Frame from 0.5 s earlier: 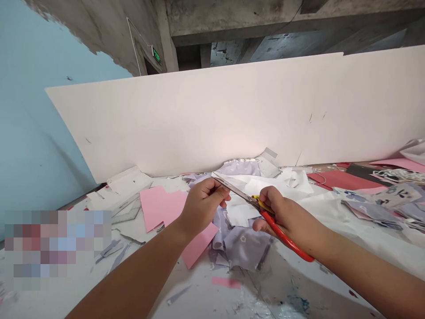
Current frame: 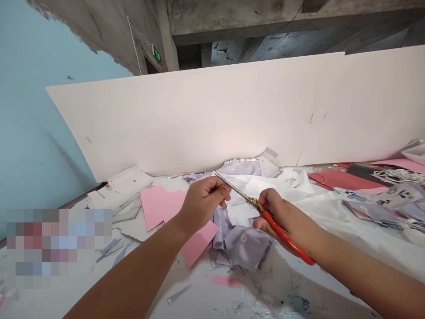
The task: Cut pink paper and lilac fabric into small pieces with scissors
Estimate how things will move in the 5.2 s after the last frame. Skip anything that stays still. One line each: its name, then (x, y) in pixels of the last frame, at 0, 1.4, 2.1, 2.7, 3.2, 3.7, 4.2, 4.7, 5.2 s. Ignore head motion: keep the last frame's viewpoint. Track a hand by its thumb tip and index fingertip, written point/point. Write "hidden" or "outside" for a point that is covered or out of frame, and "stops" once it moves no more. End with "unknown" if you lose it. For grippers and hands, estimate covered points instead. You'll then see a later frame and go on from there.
scissors with red and yellow handles: (261, 209) (260, 207) (262, 231) (262, 231) (256, 227) (256, 217) (275, 193) (265, 204) (262, 207)
small lilac fabric piece: (224, 185) (229, 186) (251, 210) (257, 212) (247, 207) (241, 196) (231, 186) (225, 181) (222, 182)
left hand: (230, 185)/(228, 196) (232, 184)/(231, 193) (257, 211)/(253, 219) (262, 216)/(256, 226) (253, 204)/(249, 214) (245, 195)/(242, 205) (236, 186)/(234, 193) (230, 180)/(226, 190) (230, 183)/(228, 191)
right hand: (255, 219)/(265, 210) (252, 209)/(264, 209) (257, 208)/(250, 219) (259, 201)/(261, 214) (267, 237)/(269, 233) (262, 221)/(266, 217) (262, 204)/(273, 194) (255, 231)/(267, 206) (257, 227)/(265, 206)

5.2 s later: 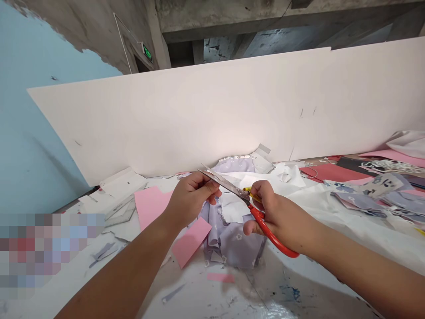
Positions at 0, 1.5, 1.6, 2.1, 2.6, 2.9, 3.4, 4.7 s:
right hand: (247, 222)/(255, 202) (241, 229)/(252, 204) (241, 219)/(250, 202) (245, 238)/(251, 202) (241, 231)/(253, 203) (242, 230)/(253, 204) (243, 223)/(254, 208) (241, 216)/(257, 208)

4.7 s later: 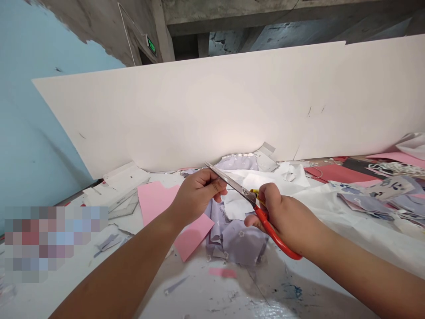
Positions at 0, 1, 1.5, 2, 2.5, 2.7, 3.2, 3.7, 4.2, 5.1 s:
scissors with red and yellow handles: (255, 203) (253, 219) (269, 221) stops
small lilac fabric piece: (219, 180) (234, 194) (243, 208) (231, 204) (238, 211) (241, 208) (240, 201) (238, 207) (239, 222) (242, 228)
left hand: (227, 180)/(223, 187) (239, 196)/(235, 205) (249, 213)/(239, 208) (236, 203)/(234, 202) (236, 210)/(235, 205) (232, 202)/(232, 201) (241, 203)/(247, 205) (240, 206)/(242, 204) (239, 209)/(239, 210) (239, 213)/(240, 212)
right hand: (246, 214)/(262, 206) (257, 216)/(255, 217) (249, 206)/(250, 219) (253, 192)/(258, 204) (248, 219)/(234, 208) (245, 213)/(238, 219) (242, 204)/(239, 214) (238, 211)/(236, 219) (239, 214)/(234, 220) (240, 212)/(231, 219)

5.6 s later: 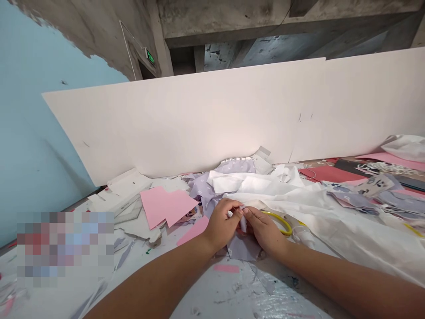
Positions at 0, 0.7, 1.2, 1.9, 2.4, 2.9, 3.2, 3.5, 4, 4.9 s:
scissors with red and yellow handles: (266, 217) (266, 217) (250, 219) (265, 173) (259, 190) (258, 192) (258, 193) stops
small lilac fabric piece: (242, 221) (231, 210) (212, 182) (211, 182) (214, 174) (215, 174) (216, 175) (217, 175) stops
left hand: (242, 209)/(246, 207) (224, 193)/(227, 198) (216, 180)/(215, 178) (216, 170)/(215, 173) (216, 171)/(212, 169) (217, 174)/(209, 169) (220, 176)/(210, 163) (220, 177)/(212, 163) (218, 176)/(210, 163) (223, 178)/(212, 161)
right hand: (243, 207)/(239, 217) (242, 216)/(239, 214) (267, 234)/(267, 227) (260, 186)/(269, 191) (253, 212)/(262, 193) (254, 210)/(261, 195) (253, 211)/(263, 200) (253, 212)/(264, 203) (252, 212)/(263, 202) (253, 211)/(271, 208)

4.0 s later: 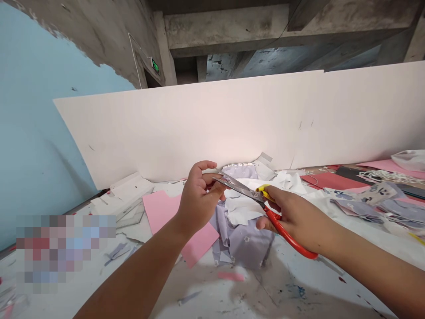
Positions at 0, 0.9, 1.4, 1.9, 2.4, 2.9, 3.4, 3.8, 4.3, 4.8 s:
left hand: (224, 182)/(216, 169) (229, 184)/(218, 167) (230, 184)/(216, 176) (231, 184)/(211, 185) stops
right hand: (257, 218)/(268, 209) (259, 217)/(277, 214) (259, 216)/(277, 215) (257, 217)/(276, 217) (255, 214)/(274, 214) (257, 208)/(274, 212) (258, 227)/(271, 208) (256, 233)/(266, 213) (258, 227)/(272, 216) (258, 223)/(278, 218)

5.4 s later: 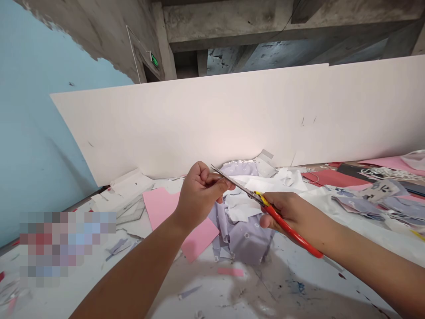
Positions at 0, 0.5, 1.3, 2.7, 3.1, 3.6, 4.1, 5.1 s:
scissors with red and yellow handles: (264, 202) (264, 203) (252, 221) (257, 228) stops
small lilac fabric piece: (225, 181) (226, 182) (233, 184) (245, 210) (246, 213) (247, 210) (246, 216) (244, 217)
left hand: (228, 181)/(206, 181) (229, 181)/(207, 180) (235, 184)/(216, 183) (245, 206)/(239, 206) (249, 215)/(250, 223) (245, 209)/(250, 223) (245, 217)/(244, 222) (237, 212)/(236, 216)
right hand: (255, 219)/(277, 218) (256, 216)/(280, 219) (257, 223)/(265, 225) (249, 205)/(248, 210) (247, 211)/(249, 219) (248, 213)/(249, 219) (250, 218)/(250, 220) (246, 216)/(246, 212)

